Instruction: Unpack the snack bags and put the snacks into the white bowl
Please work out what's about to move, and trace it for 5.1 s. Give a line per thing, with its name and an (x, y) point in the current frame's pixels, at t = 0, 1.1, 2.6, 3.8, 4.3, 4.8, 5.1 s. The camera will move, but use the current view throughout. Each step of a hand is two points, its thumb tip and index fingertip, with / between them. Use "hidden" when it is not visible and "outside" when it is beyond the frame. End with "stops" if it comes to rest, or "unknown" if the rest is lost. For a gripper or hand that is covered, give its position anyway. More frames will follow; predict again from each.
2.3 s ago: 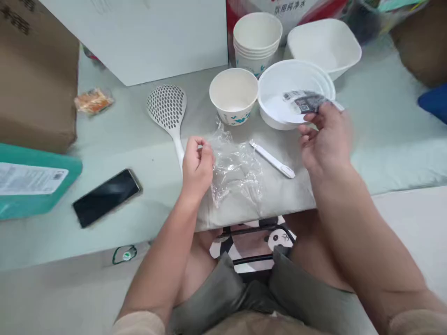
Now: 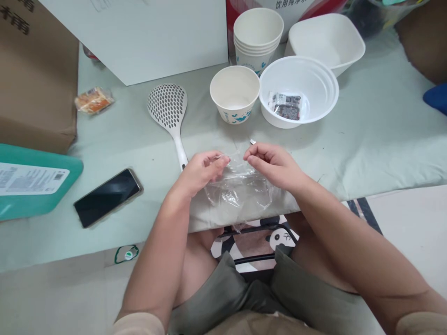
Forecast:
clear plastic wrap: (238, 184) (265, 163) (239, 163) (253, 148) (250, 146) (252, 152) (253, 153)
left hand: (235, 157)/(228, 165) (233, 147)/(223, 148) (213, 153)/(216, 147) (212, 146)/(189, 122) (219, 140)/(208, 138) (227, 154)/(218, 150) (218, 153)/(210, 153)
right hand: (243, 160)/(245, 162) (310, 118)/(306, 144) (259, 172)/(248, 162) (292, 153)/(301, 132) (285, 142)/(288, 146) (283, 147)/(282, 149) (292, 143)/(297, 147)

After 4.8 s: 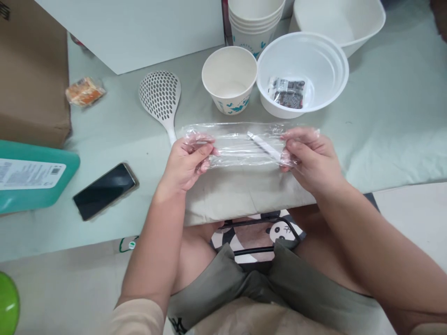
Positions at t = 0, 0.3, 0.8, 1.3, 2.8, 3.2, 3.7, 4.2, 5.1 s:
clear plastic wrap: (246, 145) (246, 147) (243, 143) (241, 146) (255, 175) (251, 161) (256, 161) (261, 160) (256, 163)
left hand: (219, 147)/(211, 144) (208, 147)/(200, 147) (217, 147)/(201, 129) (211, 144)/(202, 141) (238, 156)/(246, 156) (238, 152)/(240, 153) (250, 183)/(252, 193) (247, 171)/(255, 177) (255, 164)/(258, 158)
right hand: (279, 140)/(280, 142) (289, 136)/(295, 140) (270, 151)/(282, 138) (271, 146)/(273, 143) (251, 175)/(246, 196) (265, 172)/(248, 188) (274, 161)/(251, 147) (263, 178)/(238, 178) (263, 176)/(257, 181)

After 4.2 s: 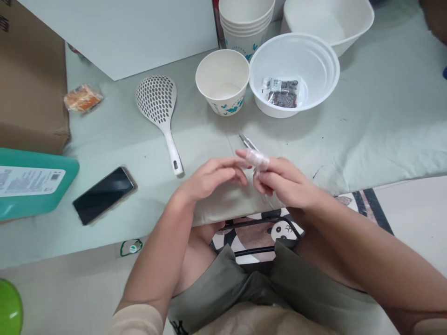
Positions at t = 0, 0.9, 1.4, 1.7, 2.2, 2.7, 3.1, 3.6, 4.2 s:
clear plastic wrap: (256, 160) (251, 163) (253, 165) (253, 161) (248, 157) (234, 148) (219, 143) (209, 88) hidden
left hand: (241, 171)/(250, 177) (248, 164)/(252, 158) (252, 168)/(261, 154) (251, 165)/(259, 152) (251, 153)/(251, 154) (241, 151)/(232, 142) (207, 146)/(198, 142) (189, 140)/(184, 147) (177, 160)/(177, 145)
right hand: (258, 178)/(233, 178) (258, 175)/(252, 181) (252, 163)/(251, 180) (248, 159)/(255, 181) (248, 162)/(247, 152) (231, 156)/(232, 143) (212, 134)/(224, 137) (234, 101)/(240, 84) (202, 176)/(197, 166)

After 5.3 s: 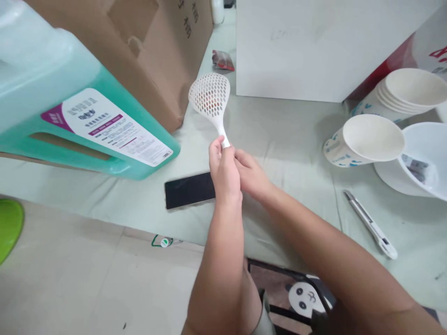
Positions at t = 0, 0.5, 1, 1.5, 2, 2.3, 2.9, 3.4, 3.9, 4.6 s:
white slotted spoon: (212, 105) (214, 69) (219, 76) (237, 136) (214, 99) (223, 123) (273, 135) (267, 135) (270, 130) (270, 130)
wrapped orange snack: (210, 98) (210, 98) (210, 98) (210, 98) (210, 98) (210, 98) (213, 135) (216, 135) (218, 157) (329, 204)
red-edged snack packet: (223, 61) (223, 61) (218, 68) (222, 94) (222, 94) (221, 105) (223, 114) stops
left hand: (230, 145)/(227, 137) (233, 135)/(225, 125) (217, 134)/(218, 132) (208, 141)/(202, 137) (213, 139)/(208, 134) (211, 138)/(208, 134) (223, 138)/(223, 136) (208, 138)/(207, 137) (203, 141)/(203, 143) (411, 207)/(369, 189)
right hand: (223, 156)/(225, 164) (217, 104)/(215, 107) (224, 108)/(220, 106) (264, 187)/(264, 188) (235, 149)/(236, 154) (246, 172)/(248, 179) (288, 186)/(294, 198) (255, 176)/(253, 181) (223, 158)/(219, 151) (378, 227)/(383, 218)

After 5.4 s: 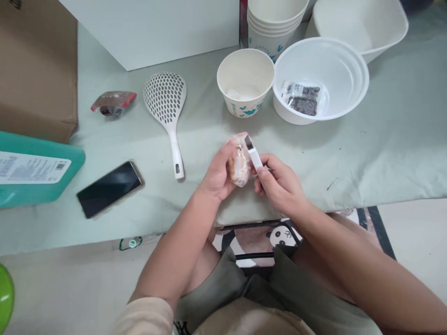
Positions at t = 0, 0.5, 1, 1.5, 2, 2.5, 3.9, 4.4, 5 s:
wrapped orange snack: (240, 160) (215, 147) (218, 144) (220, 141) (207, 136) (177, 127) (252, 175) (253, 155) (249, 157)
white utility knife: (256, 160) (247, 156) (235, 161) (230, 162) (225, 165) (232, 165) (270, 156) stops
left hand: (235, 128)/(247, 136) (213, 125)/(223, 132) unknown
right hand: (256, 166)/(250, 171) (241, 163)/(239, 164) (232, 159)/(242, 180) (224, 164)/(238, 182) (221, 169)/(236, 189) (231, 169)/(242, 185) (292, 134)/(283, 133) (250, 166)/(250, 155) (256, 165)/(254, 162)

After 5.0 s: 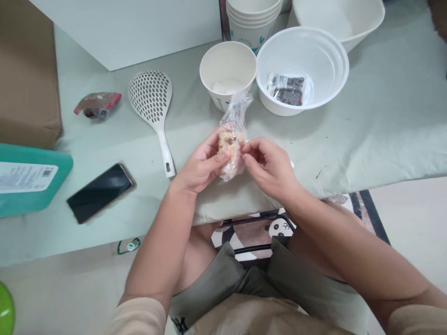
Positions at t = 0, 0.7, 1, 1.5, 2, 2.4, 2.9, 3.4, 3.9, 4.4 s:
wrapped orange snack: (230, 149) (217, 139) (210, 135) (232, 146) (229, 151) (218, 150) (231, 162) (228, 163) (224, 160) (223, 151)
left hand: (234, 150)/(234, 130) (215, 130)/(215, 125) (199, 122)/(205, 120) (239, 156)/(229, 127) (231, 150)/(228, 130) (211, 134)/(222, 131) (238, 156)/(241, 146) (232, 158)/(240, 149) (225, 150)/(232, 143) (223, 140)/(227, 135)
right hand: (243, 159)/(241, 155) (246, 168)/(233, 172) (236, 180)/(228, 182) (235, 162)/(246, 167) (255, 156)/(259, 164) (257, 147)/(264, 145) (257, 142)/(264, 157) (261, 133)/(268, 134) (290, 120)/(280, 123) (241, 174)/(226, 164)

